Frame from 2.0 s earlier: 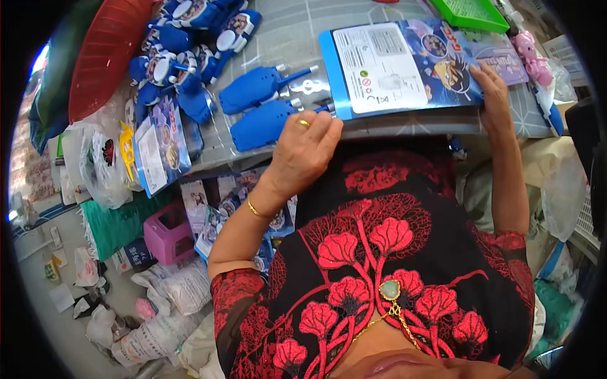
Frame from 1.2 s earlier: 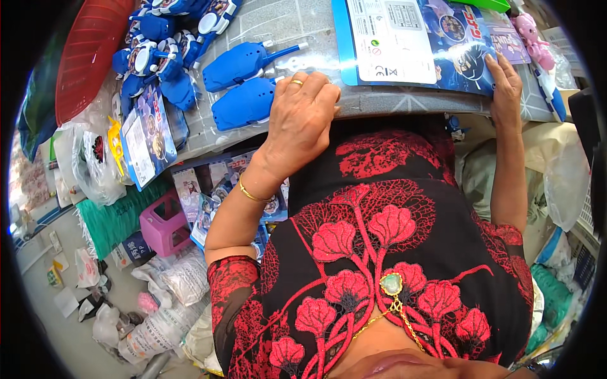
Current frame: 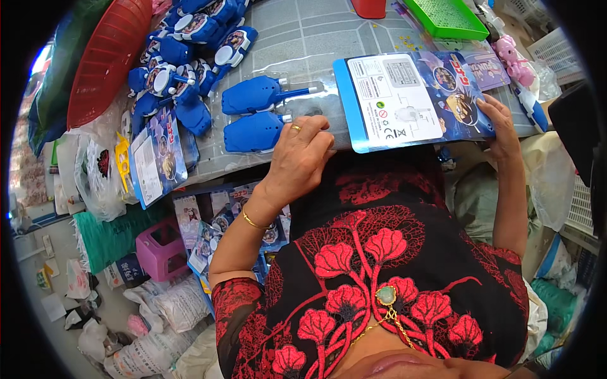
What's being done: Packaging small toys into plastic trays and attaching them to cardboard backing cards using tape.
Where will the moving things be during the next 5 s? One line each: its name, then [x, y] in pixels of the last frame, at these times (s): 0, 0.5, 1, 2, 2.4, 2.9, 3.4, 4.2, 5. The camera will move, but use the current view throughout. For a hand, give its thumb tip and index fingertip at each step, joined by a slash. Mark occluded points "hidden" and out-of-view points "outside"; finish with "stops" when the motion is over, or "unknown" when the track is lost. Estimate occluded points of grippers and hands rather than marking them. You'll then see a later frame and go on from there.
blue printed cardboard backing card: [412, 99] [394, 93] [392, 93] [391, 93] [384, 91] [381, 89] [382, 93] [381, 96] [375, 87]
left hand: [328, 152]/[327, 143] [329, 146]/[329, 140] [325, 149]/[333, 142] [328, 145]/[338, 141] [328, 143]/[328, 135] [326, 143]/[317, 139] [311, 147]/[314, 144] [314, 147]/[313, 148] [263, 107]/[251, 84]
right hand: [479, 100]/[470, 96] [464, 92]/[457, 90] [464, 91]/[457, 85] [460, 89]/[453, 83] [454, 85]/[446, 80] [451, 80]/[445, 75] [456, 88]/[449, 81] [454, 92]/[447, 85] [433, 90]/[427, 80]

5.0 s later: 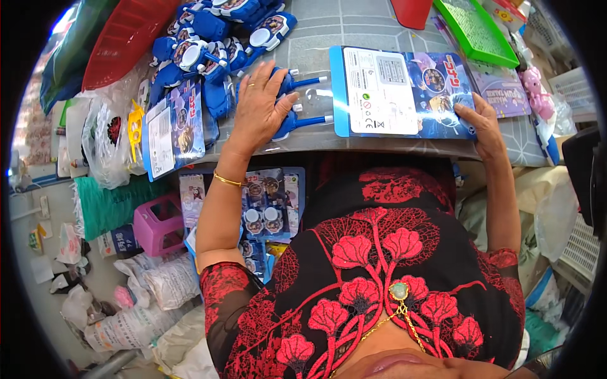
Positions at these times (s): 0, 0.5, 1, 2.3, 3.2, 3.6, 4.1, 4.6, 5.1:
blue printed cardboard backing card: [403, 94] [370, 85] [352, 81] [352, 84] [348, 89] [341, 87] stops
clear plastic tray with two blue toy walkie-talkies: [288, 104] [285, 107] [276, 119] [287, 111] hidden hidden hidden [275, 135] [271, 134]
left hand: [293, 95]/[283, 71] [295, 94]/[284, 70] [283, 87]/[268, 62] [282, 95]/[264, 77] [270, 78]/[274, 81] [267, 77]/[273, 81] [262, 85]/[266, 83] [280, 145]/[277, 135] [299, 163]/[285, 142]
right hand: [458, 106]/[453, 95] [433, 91]/[427, 78] [414, 81]/[410, 71] [424, 82]/[417, 76] [421, 85]/[415, 84] [413, 78]/[406, 76] [413, 76]/[407, 75] [410, 71]/[405, 72] [408, 69]/[405, 71]

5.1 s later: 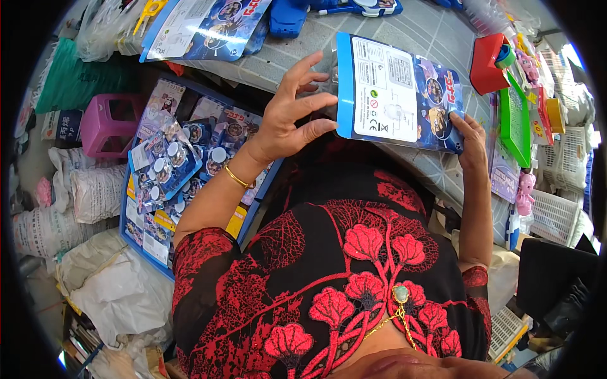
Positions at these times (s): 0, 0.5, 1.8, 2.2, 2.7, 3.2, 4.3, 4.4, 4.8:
blue printed cardboard backing card: [399, 93] [396, 102] [395, 88] [393, 84] [393, 81] [393, 80] [392, 88] stops
clear plastic tray with two blue toy walkie-talkies: [329, 85] [331, 98] [329, 82] [325, 83] [326, 80] hidden hidden hidden hidden
left hand: [337, 130]/[338, 101] [340, 147]/[342, 125] [333, 108]/[324, 111] [335, 107]/[328, 109] [311, 40]/[317, 33] [296, 23]/[317, 17] [335, 50]/[312, 19] [338, 51]/[311, 19] [345, 57]/[317, 18]

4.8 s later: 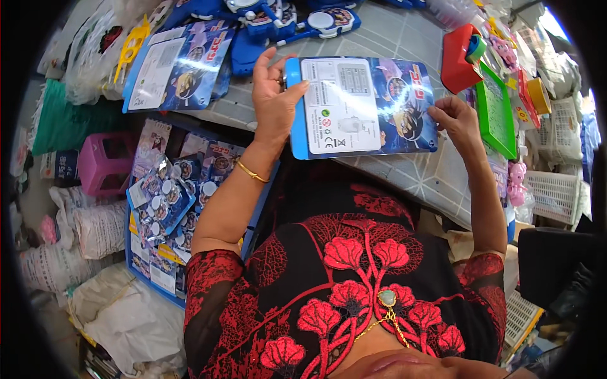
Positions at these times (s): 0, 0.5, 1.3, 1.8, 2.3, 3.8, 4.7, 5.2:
blue printed cardboard backing card: [361, 106] [364, 107] [364, 104] [364, 103] [347, 102] [398, 94] stops
left hand: [309, 84]/[278, 50] [307, 83]/[283, 52] [315, 84]/[279, 49] [314, 86]/[285, 52] [269, 100]/[265, 83] [318, 118]/[315, 102] stops
right hand: [430, 108]/[434, 110] [429, 109]/[439, 109] [430, 103]/[435, 112] [427, 87]/[428, 91] [406, 113]/[420, 92] [474, 70]/[467, 71] [467, 64]/[472, 75] [456, 81]/[453, 84]

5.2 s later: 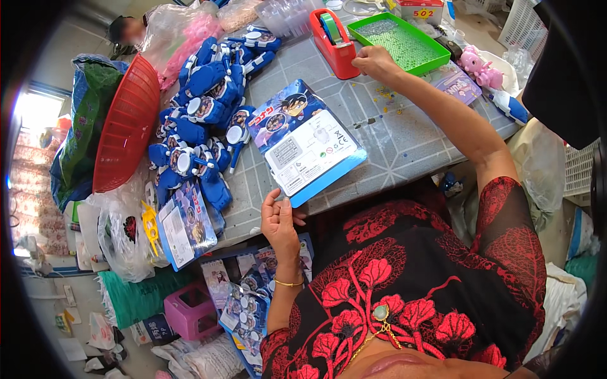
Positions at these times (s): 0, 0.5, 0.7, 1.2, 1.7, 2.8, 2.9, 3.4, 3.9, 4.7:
strip of clear tape: hidden hidden hidden hidden hidden [341, 44] [343, 44] [337, 50] [339, 55] [347, 75]
left hand: [286, 201]/[280, 190] [283, 201]/[277, 190] [284, 201]/[278, 190] [284, 202]/[279, 192] [271, 201]/[258, 191] [336, 43]/[341, 47] [338, 42]/[343, 46] [331, 52]/[336, 55] [330, 60]/[333, 46] [331, 62]/[331, 42]
right hand: [354, 62]/[357, 66] [344, 60]/[342, 57] [343, 60]/[343, 57] [338, 41]/[345, 43] [333, 37]/[340, 38] [338, 56]/[336, 57] [349, 49]/[348, 41] [338, 54]/[341, 64] [343, 62]/[342, 69] [348, 76]/[350, 82]

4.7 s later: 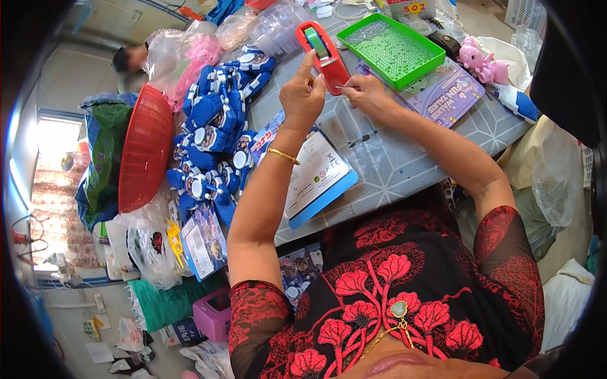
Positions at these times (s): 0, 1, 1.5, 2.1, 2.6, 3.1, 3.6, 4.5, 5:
blue printed cardboard backing card: [307, 170] [307, 170] [307, 170] [307, 170] [302, 165] [305, 162] [305, 164] [306, 170] [323, 164]
strip of clear tape: [340, 88] [275, 152] [267, 154] [273, 162] [278, 162] [281, 160] [275, 163] hidden hidden
left hand: [321, 79]/[317, 59] [267, 156]/[268, 157] [243, 173]/[248, 167] [255, 171]/[258, 164] [272, 167]/[262, 161] [275, 168]/[263, 162] [265, 172]/[261, 169] [270, 175]/[277, 184] [320, 202]/[335, 203]
right hand: [342, 89]/[345, 94] [281, 146]/[285, 141] [267, 151]/[275, 152] [270, 157]/[280, 157] [278, 156]/[288, 152] [283, 153]/[295, 141] [284, 152]/[290, 143] [311, 110]/[312, 106] [337, 54]/[348, 60]

